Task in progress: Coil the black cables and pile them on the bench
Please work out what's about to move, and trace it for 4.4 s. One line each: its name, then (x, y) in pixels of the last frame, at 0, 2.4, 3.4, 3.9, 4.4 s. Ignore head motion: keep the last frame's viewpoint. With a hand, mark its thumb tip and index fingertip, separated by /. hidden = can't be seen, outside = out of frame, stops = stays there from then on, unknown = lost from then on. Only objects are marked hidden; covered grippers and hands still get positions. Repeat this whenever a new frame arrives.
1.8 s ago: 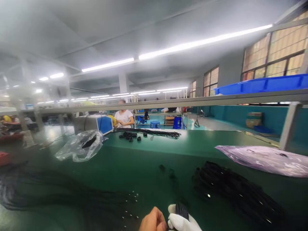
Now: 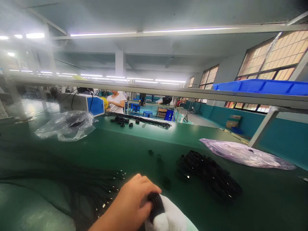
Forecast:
black cable: hidden hidden (64, 177) (114, 200) (150, 208)
left hand: (146, 205)/(161, 195) (130, 204)/(134, 201) (56, 186)/(67, 180) (94, 185)/(96, 191) (149, 197)/(152, 207)
right hand: (157, 222)/(146, 202) (183, 171)/(185, 166) unknown

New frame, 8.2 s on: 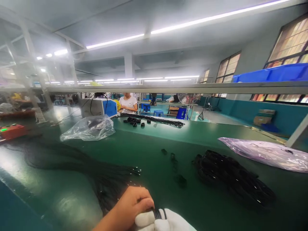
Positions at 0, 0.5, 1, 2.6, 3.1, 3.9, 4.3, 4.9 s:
black cable: (159, 215) (173, 201) (164, 214) (165, 220) (170, 224) (163, 211) (164, 213) (163, 213)
left hand: (152, 204)/(153, 214) (142, 205)/(146, 208) (163, 212)/(154, 211) (152, 219)/(159, 214) (161, 216)/(173, 209) (153, 204)/(166, 207) (153, 198)/(155, 200) (153, 203)/(155, 201)

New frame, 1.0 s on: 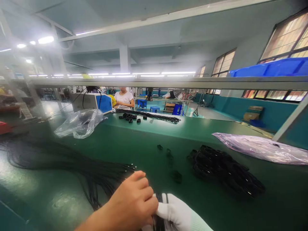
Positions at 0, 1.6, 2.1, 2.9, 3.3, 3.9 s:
black cable: (160, 212) (161, 216) (166, 221) (159, 208) stops
left hand: (158, 209)/(149, 209) (147, 215)/(154, 211) (157, 214)/(169, 206) (148, 202)/(161, 204) (148, 195)/(151, 197) (148, 200)/(150, 197)

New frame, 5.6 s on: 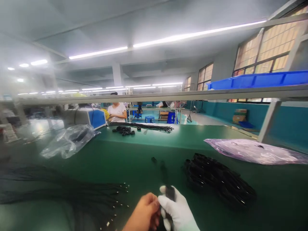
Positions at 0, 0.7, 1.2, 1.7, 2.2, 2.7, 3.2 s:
black cable: (169, 200) (162, 212) (152, 218) (162, 216) (151, 218) (149, 214) (147, 218)
left hand: (162, 198)/(158, 206) outside/(151, 210) outside (146, 207)/(151, 200) (151, 206)/(152, 198) (150, 210)/(146, 214) (139, 214)/(146, 209)
right hand: (161, 194)/(161, 189) (155, 230)/(147, 201) outside/(146, 213) outside/(148, 207) (150, 208)/(144, 202) (147, 228)/(141, 205) outside/(141, 214)

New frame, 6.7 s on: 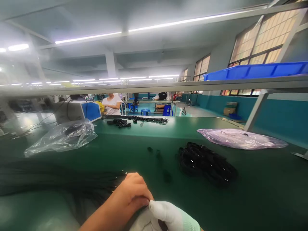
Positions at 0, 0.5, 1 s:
black cable: (155, 210) (197, 176) (160, 202)
left hand: (152, 199)/(157, 208) (137, 198)/(139, 202) (148, 180)/(149, 186)
right hand: (151, 207)/outside (194, 160)/(187, 162) (165, 205)/(142, 209)

